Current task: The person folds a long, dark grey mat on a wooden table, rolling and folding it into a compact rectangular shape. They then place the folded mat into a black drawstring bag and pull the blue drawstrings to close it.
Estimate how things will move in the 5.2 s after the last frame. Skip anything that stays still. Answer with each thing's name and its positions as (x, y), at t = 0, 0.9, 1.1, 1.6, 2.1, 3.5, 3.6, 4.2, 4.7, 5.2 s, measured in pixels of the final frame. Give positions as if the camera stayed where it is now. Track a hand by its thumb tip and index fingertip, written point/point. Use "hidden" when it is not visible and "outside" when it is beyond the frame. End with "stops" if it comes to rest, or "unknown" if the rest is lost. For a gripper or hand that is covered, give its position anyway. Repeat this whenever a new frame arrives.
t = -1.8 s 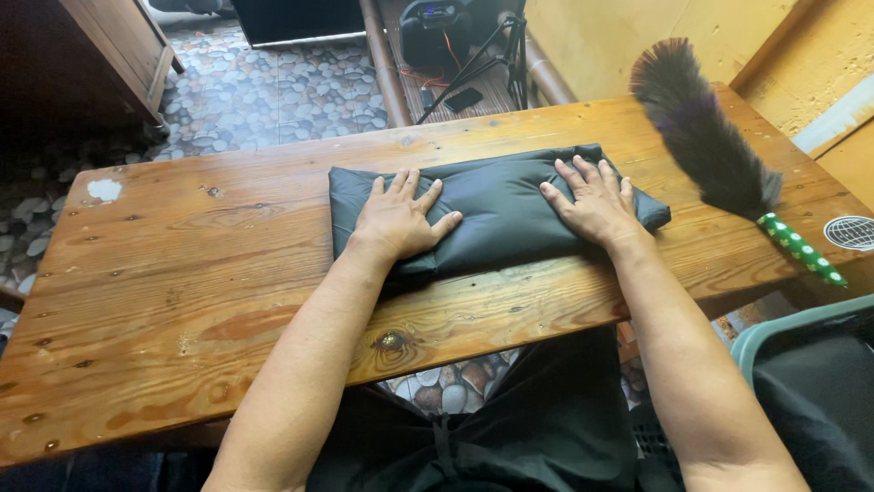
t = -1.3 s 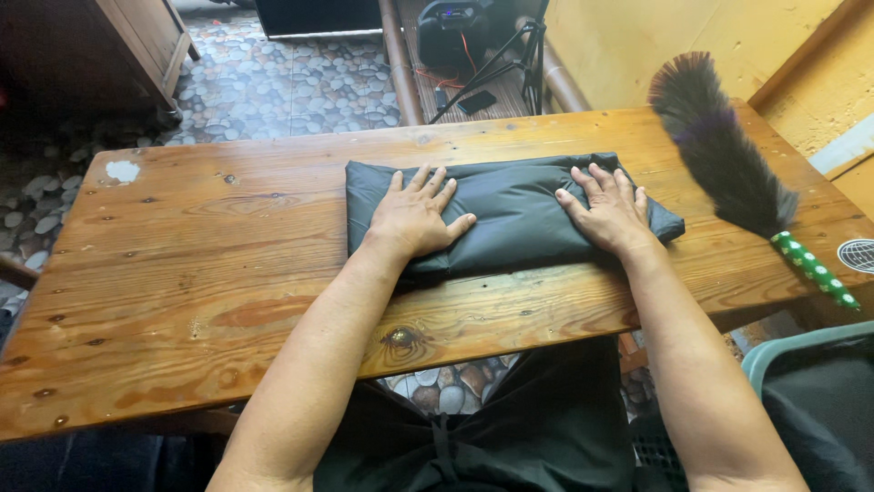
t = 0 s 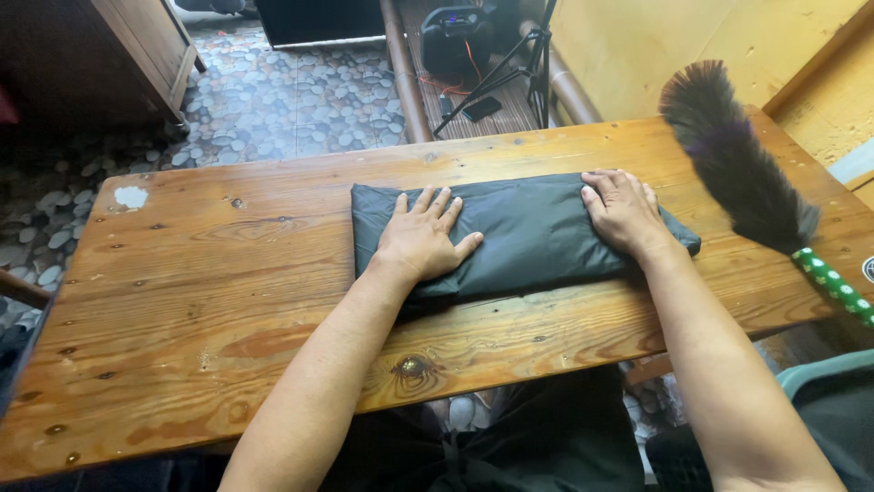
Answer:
dark grey folded mat: (519, 238) (507, 226) (515, 226) (500, 221) (508, 219) (441, 201) (440, 206) (437, 206) stops
left hand: (482, 233)/(460, 202) (470, 216)/(447, 185) (471, 219)/(447, 186) (472, 220)/(454, 187) (473, 218)/(456, 186) (457, 230)/(440, 166) (453, 220)/(428, 185) (429, 288)/(418, 230) (404, 257)/(396, 192) (399, 261)/(387, 189)
right hand: (583, 189)/(581, 178) (585, 178)/(584, 175) (583, 179)/(584, 182) (652, 202)/(666, 204) (610, 231)/(601, 241) (483, 239)/(472, 191) (481, 243)/(466, 192) (469, 254)/(444, 184) (468, 242)/(435, 192) (453, 278)/(419, 225)

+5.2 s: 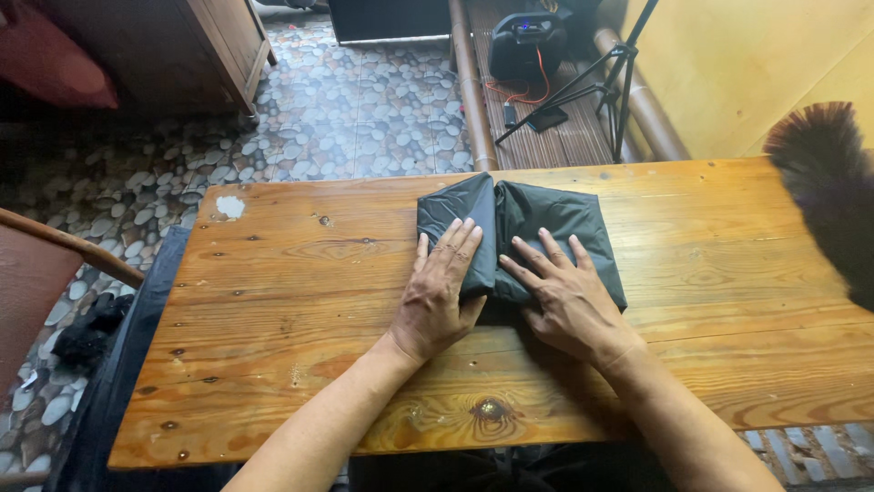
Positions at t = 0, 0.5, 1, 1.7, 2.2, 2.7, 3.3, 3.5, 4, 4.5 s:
left hand: (483, 299)/(480, 229) (491, 313)/(495, 239) (489, 317)/(494, 241) (494, 330)/(497, 252) (496, 327)/(494, 262) (499, 254)/(495, 222) (504, 264)/(493, 231) (503, 266)/(511, 224) (502, 263)/(517, 227) (500, 265)/(510, 232)
right hand: (530, 316)/(501, 260) (511, 293)/(507, 287) (517, 269)/(507, 235) (492, 267)/(487, 230) (498, 267)/(500, 224) (495, 286)/(501, 250) (514, 257)/(532, 214) (516, 255)/(541, 213) (525, 242)/(548, 208) (581, 277)/(610, 262)

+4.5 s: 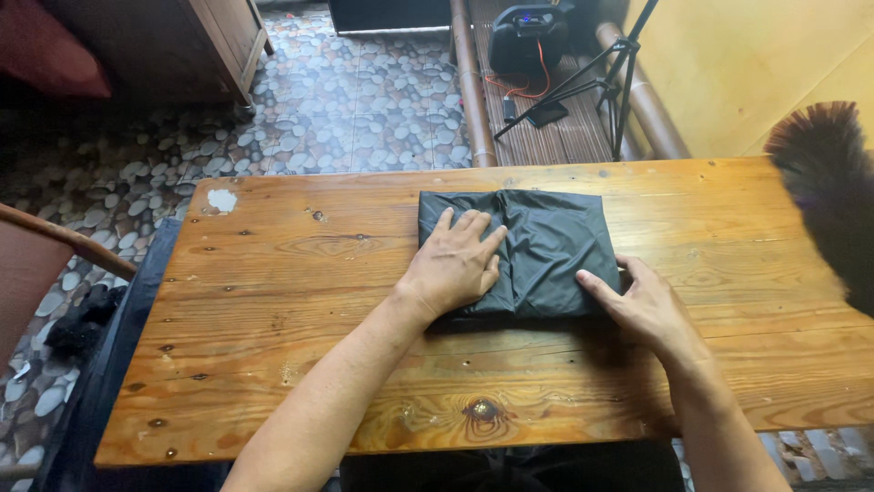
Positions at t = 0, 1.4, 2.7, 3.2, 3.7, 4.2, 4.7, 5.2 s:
dark grey folded mat: (518, 256) (517, 257) (525, 260) (530, 255) (525, 246) (498, 247) (465, 247) (467, 251)
left hand: (495, 263)/(505, 229) (500, 263)/(505, 238) (503, 268)/(504, 248) (503, 270)/(506, 247) (504, 270)/(507, 245) (494, 248)/(493, 224) (471, 191)/(460, 190) (452, 216)/(424, 176)
right hand: (576, 276)/(606, 261) (611, 321)/(585, 275) (631, 305)/(636, 264) (597, 283)/(617, 262) (497, 291)/(547, 263) (516, 308)/(528, 258) (494, 313)/(481, 252) (457, 344)/(464, 266)

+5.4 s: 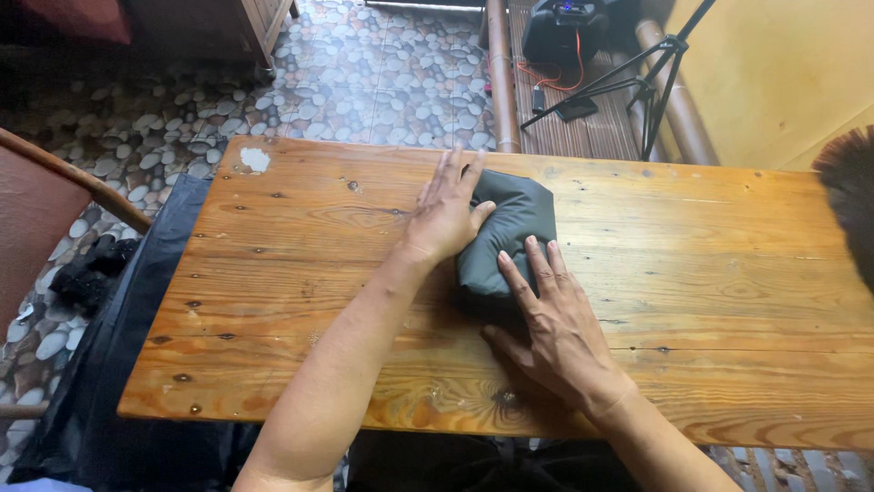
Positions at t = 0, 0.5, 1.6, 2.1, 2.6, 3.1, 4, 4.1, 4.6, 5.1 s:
dark grey folded mat: (505, 242) (505, 244) (507, 242) (526, 243) (570, 254) (586, 249) (575, 250) (574, 250) (572, 250) (580, 257)
left hand: (492, 205)/(485, 154) (491, 203)/(491, 175) (492, 205)/(458, 219) (537, 205)/(501, 198) (614, 238)/(578, 194) (545, 247)/(514, 176) (537, 260)/(558, 226) (538, 262)/(559, 230) (538, 244)/(559, 231) (527, 222)/(540, 206)
right hand: (486, 333)/(502, 255) (459, 260)/(499, 214) (467, 271)/(504, 225) (555, 234)/(596, 184) (593, 230)/(605, 231) (622, 239)/(627, 231) (590, 281)/(589, 213) (590, 282)/(589, 214) (578, 277)/(580, 215) (579, 264)/(587, 214)

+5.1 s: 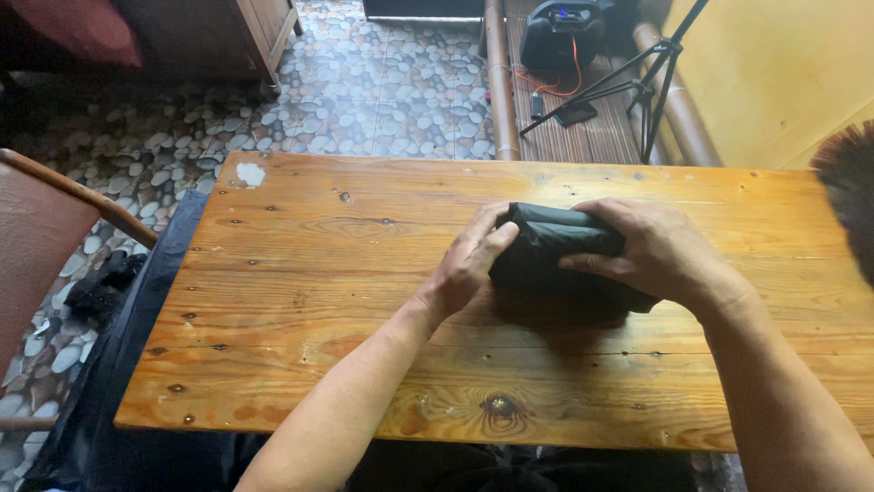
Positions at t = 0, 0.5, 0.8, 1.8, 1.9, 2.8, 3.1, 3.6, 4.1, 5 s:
dark grey folded mat: (567, 260) (562, 266) (589, 286) (551, 318) (548, 317) (551, 314) (553, 318) (550, 315) (548, 314) (552, 307)
left hand: (510, 225)/(525, 210) (543, 235)/(508, 226) (547, 233)/(522, 237) (512, 241)/(498, 275) (518, 238)/(515, 278) (509, 240)/(487, 227) (554, 282)/(512, 240) (549, 280)/(501, 244) (538, 272)/(502, 244) (505, 247)/(487, 252)
right hand: (566, 267)/(574, 216) (549, 238)/(554, 209) (571, 216)/(592, 237) (540, 239)/(552, 267) (537, 239)/(546, 266) (519, 276)/(523, 254) (538, 272)/(520, 252) (565, 239)/(544, 218) (550, 256)/(559, 239) (557, 263)/(556, 233)

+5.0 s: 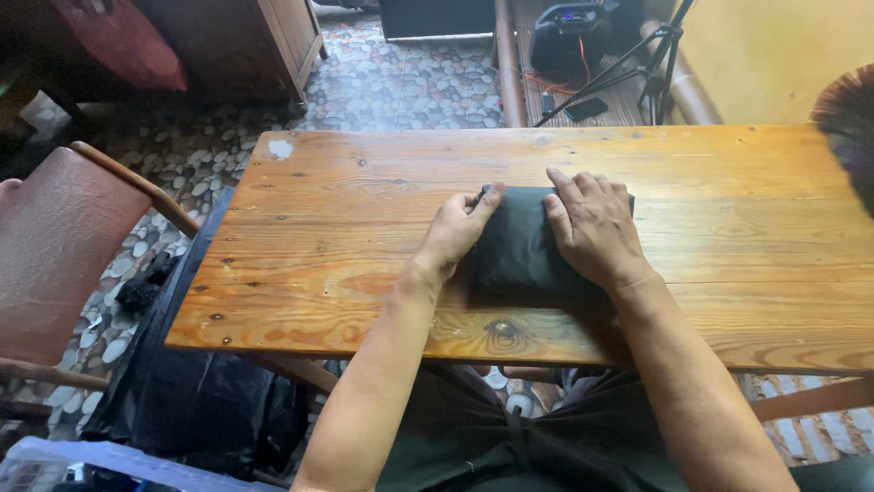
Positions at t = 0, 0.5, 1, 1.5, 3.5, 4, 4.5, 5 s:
dark grey folded mat: (549, 245) (548, 241) (542, 239) (540, 243) hidden hidden (559, 279) (586, 281)
black bag with blue trim: hidden hidden hidden hidden outside outside (173, 395) (375, 234)
left hand: (502, 189)/(489, 205) (500, 181)/(487, 188) (502, 186)/(480, 193) (479, 181)/(472, 191) outside outside (148, 319)/(153, 293) (445, 179)/(434, 160)
right hand: (548, 195)/(548, 174) (505, 172)/(526, 193) (502, 174)/(525, 197) (486, 175)/(497, 194) unknown

